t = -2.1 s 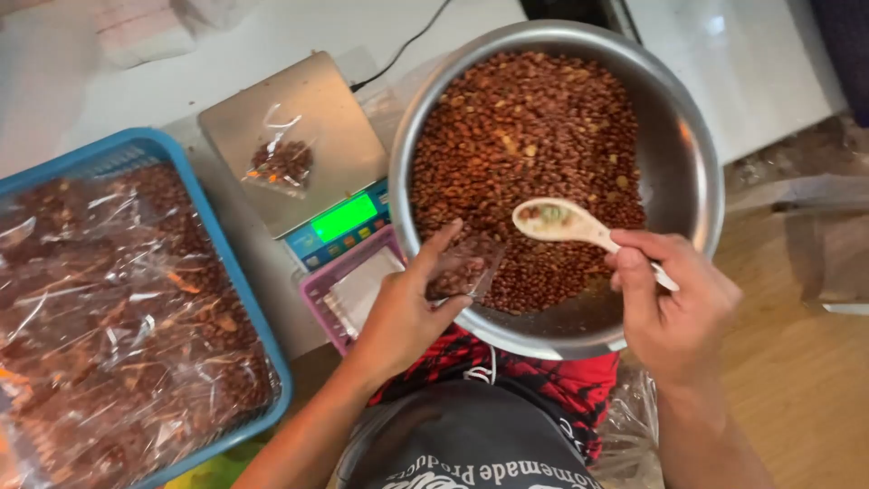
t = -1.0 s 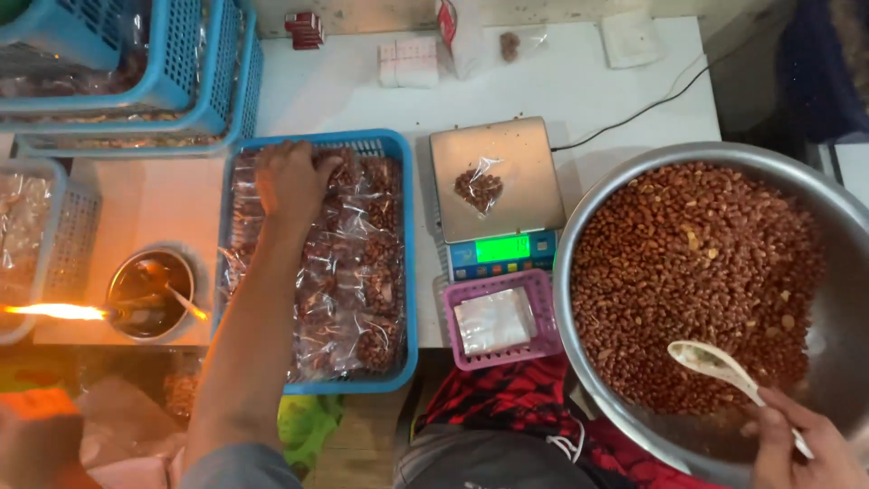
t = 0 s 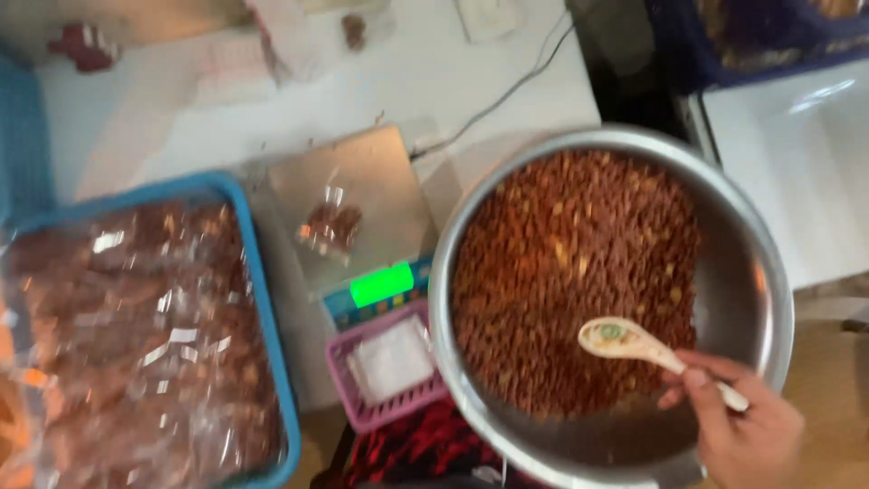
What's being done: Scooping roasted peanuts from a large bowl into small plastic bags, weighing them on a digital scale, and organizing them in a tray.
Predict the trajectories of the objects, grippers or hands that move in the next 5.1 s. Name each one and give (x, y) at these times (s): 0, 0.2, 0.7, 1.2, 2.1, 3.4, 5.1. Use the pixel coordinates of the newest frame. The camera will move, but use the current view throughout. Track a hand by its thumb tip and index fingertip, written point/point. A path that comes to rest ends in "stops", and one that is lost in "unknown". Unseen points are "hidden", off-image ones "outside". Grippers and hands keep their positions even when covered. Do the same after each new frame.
white ceramic spoon: (645, 348) (623, 316) (662, 304) (611, 368) (592, 371) (620, 399) (597, 386)
small clear peanut bag: (333, 225) (333, 225) (333, 225) (333, 225) (333, 225) (333, 225) (170, 216)
small clear peanut bag: hidden hidden hidden hidden (362, 393) (559, 382) (333, 232)
left hand: (355, 441)/(356, 438) (356, 413)/(357, 410) (344, 412)/(345, 410) (389, 471)/(390, 463) (393, 406)/(364, 406) (569, 411)/(581, 363) (202, 199)/(165, 209)
right hand: (690, 369)/(683, 353) (670, 322)/(661, 317) (711, 317)/(702, 308) (656, 376)/(640, 370) (609, 378)/(606, 375) (662, 464)/(648, 437) (640, 400)/(630, 390)

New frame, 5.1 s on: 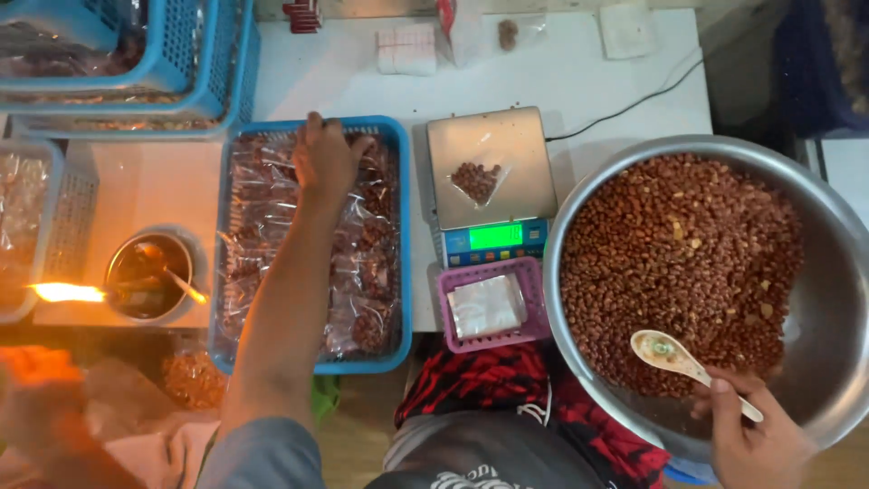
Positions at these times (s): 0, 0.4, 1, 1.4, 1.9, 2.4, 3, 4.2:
white ceramic spoon: (682, 361) (669, 353) (643, 338) (685, 350) (714, 355) (769, 346) (655, 357) (690, 325)
small clear peanut bag: (477, 181) (477, 181) (477, 181) (477, 181) (477, 181) (477, 181) (477, 181) (578, 309)
small clear peanut bag: hidden (491, 295) (485, 304) (583, 321) (616, 330) (636, 331) (468, 145) (482, 182)
left hand: (369, 140)/(339, 143) (495, 311)/(491, 302) (506, 325)/(497, 306) (584, 314)/(596, 313) (625, 321)/(618, 309) (641, 330)/(651, 321) (488, 150)/(482, 128) (583, 345)/(598, 276)
right hand: (724, 377)/(714, 370) (704, 371)/(695, 361) (658, 337)/(643, 333) (735, 364)/(712, 356) (761, 364)/(738, 358) (808, 408)/(805, 397) (688, 369)/(683, 366) (725, 344)/(711, 341)

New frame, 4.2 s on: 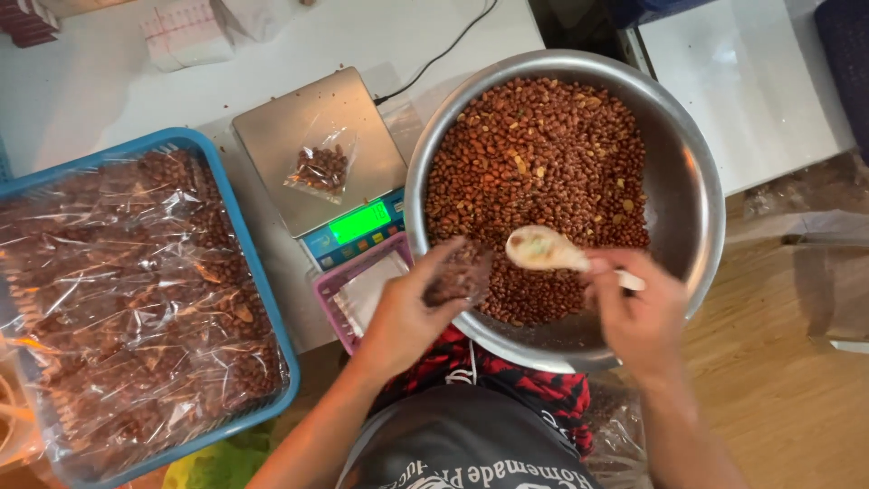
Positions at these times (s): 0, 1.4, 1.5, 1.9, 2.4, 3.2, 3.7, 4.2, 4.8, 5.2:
white ceramic spoon: (561, 254) (581, 262) (589, 271) (546, 290) (519, 270) (568, 278) (561, 276) (540, 273) (616, 259) (555, 284)
small clear peanut bag: hidden hidden hidden (385, 289) (363, 298) (501, 281) (482, 268) (450, 272) (453, 256) (306, 130)
left hand: (471, 309)/(463, 236) outside (70, 295)/(47, 261) (385, 298)/(377, 299) (378, 315)/(370, 300) (498, 281)/(497, 264) (496, 294)/(495, 245) (464, 303)/(455, 254) (434, 242)/(441, 228) (322, 136)/(316, 119)
right hand: (593, 264)/(582, 264) (611, 269)/(611, 264) (620, 277)/(617, 270) (571, 288)/(566, 284) (534, 268)/(525, 267) (603, 279)/(589, 277) (586, 282)/(586, 279) (573, 273)/(565, 275) (659, 291)/(650, 284) (586, 292)/(584, 285)

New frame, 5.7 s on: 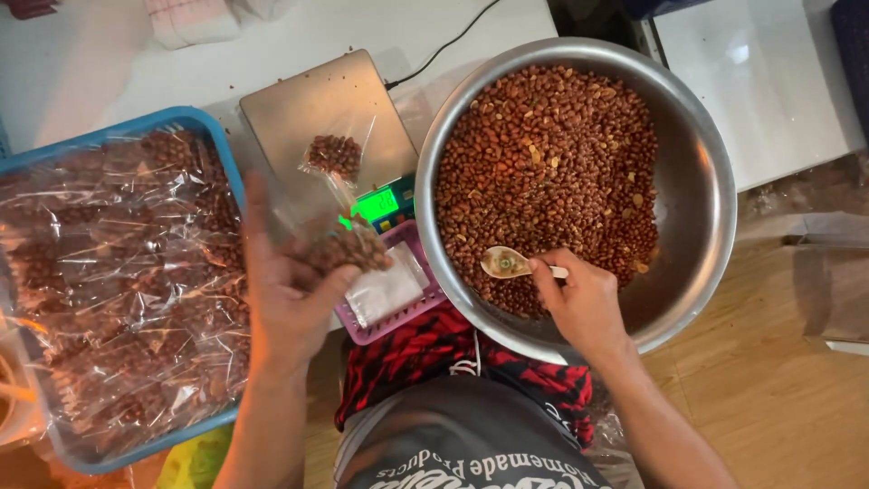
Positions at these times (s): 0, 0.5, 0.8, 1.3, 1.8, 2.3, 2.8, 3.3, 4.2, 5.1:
white ceramic spoon: (519, 265) (561, 258) (564, 255) (571, 258) (581, 274) (561, 290) (534, 262) (605, 278) (616, 257) (520, 269)
small clear peanut bag: (339, 249) (456, 273) (505, 284) hidden hidden hidden hidden hidden hidden hidden
small clear peanut bag: (334, 155) (334, 155) (334, 155) (334, 155) (334, 155) (334, 155) (334, 155) (334, 155) (334, 155) (361, 237)
small clear peanut bag: hidden hidden hidden hidden hidden (389, 282) (399, 277) (508, 272) (377, 170) (330, 159)
left hand: (358, 268)/(257, 185) (470, 303)/(454, 222) (514, 304)/(514, 231) (103, 296)/(116, 265) (71, 257)/outside (400, 291)/(391, 293) (398, 297)/(394, 270) (499, 263)/(492, 255) (395, 182)/(398, 180) (383, 250)/(273, 169)
right hand: (534, 265)/(536, 268) (587, 264)/(580, 263) (598, 287)/(587, 287) (609, 271)/(604, 267) (612, 283)/(607, 274) (575, 283)/(577, 283) (566, 258)/(555, 258) (655, 274)/(632, 274) (657, 283)/(651, 272) (540, 267)/(541, 273)

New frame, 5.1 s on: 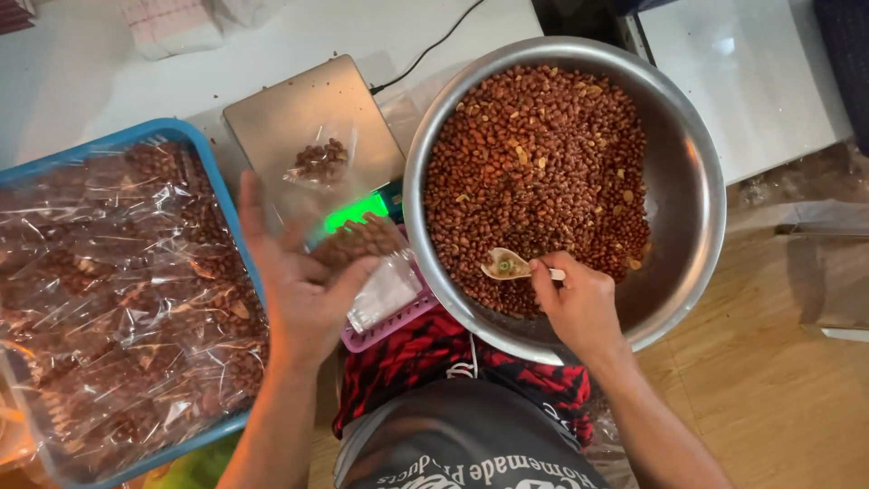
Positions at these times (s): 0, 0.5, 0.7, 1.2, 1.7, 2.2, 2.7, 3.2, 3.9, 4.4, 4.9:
white ceramic spoon: (516, 268) (540, 271) (560, 263) (592, 239) (527, 270) (513, 273) (537, 269) (517, 259) (568, 287) (540, 277) (576, 268)
small clear peanut bag: (353, 242) (448, 260) (469, 264) (488, 278) (336, 268) (400, 281) (441, 280) (472, 288) (294, 126) (318, 172) (318, 172)
left hand: (376, 254)/(260, 176) (462, 290)/(426, 201) (481, 299)/(465, 210) (492, 284)/(493, 255) (357, 283)/(336, 245) (420, 303)/(388, 226) (455, 312)/(442, 234) (488, 316)/(481, 242) (323, 126)/(307, 112) outside (113, 229)/(65, 243)
right hand: (535, 266)/(537, 271) (564, 266)/(560, 278) (600, 260)/(590, 269) (640, 275)/(635, 270) (553, 269)/(556, 269) (534, 268)/(536, 281) (554, 270)/(557, 274) (558, 296)/(549, 294) (605, 301)/(599, 295) (569, 274)/(570, 279) (613, 276)/(612, 265)

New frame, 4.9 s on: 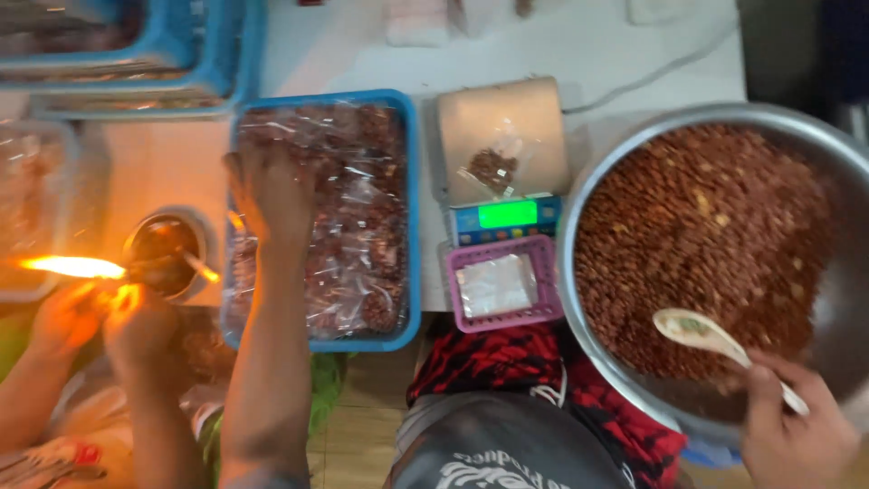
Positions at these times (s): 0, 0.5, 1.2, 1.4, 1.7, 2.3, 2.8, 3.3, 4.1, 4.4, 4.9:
white ceramic spoon: (717, 340) (686, 347) (680, 330) (718, 347) (735, 342) (818, 344) (706, 345) (642, 311) (710, 299) (782, 326) (717, 340)
small clear peanut bag: (492, 168) (492, 168) (492, 168) (492, 168) (492, 168) (492, 168) (492, 168) (503, 215) (636, 321) (598, 270) (485, 108)
small clear peanut bag: hidden (502, 282) (537, 284) (610, 300) (665, 317) (619, 290) (496, 135) (490, 161) stops
left hand: (328, 164)/(296, 164) (503, 291)/(492, 293) (559, 294)/(563, 291) (597, 293)/(597, 288) (655, 315)/(653, 296) (608, 273)/(627, 279) (508, 132)/(505, 127) (511, 231)/(479, 203) (634, 343)/(649, 301) (584, 249)/(590, 250) (497, 121)/(498, 97)
right hand: (761, 361)/(763, 351) (709, 344)/(711, 346) (727, 339)/(707, 334) (773, 358)/(748, 351) (784, 358)/(768, 352) outside/(864, 387) (750, 370)/(745, 358) (661, 319)/(661, 321) (738, 356)/(746, 341) (838, 377)/(828, 370) (760, 369)/(753, 358)

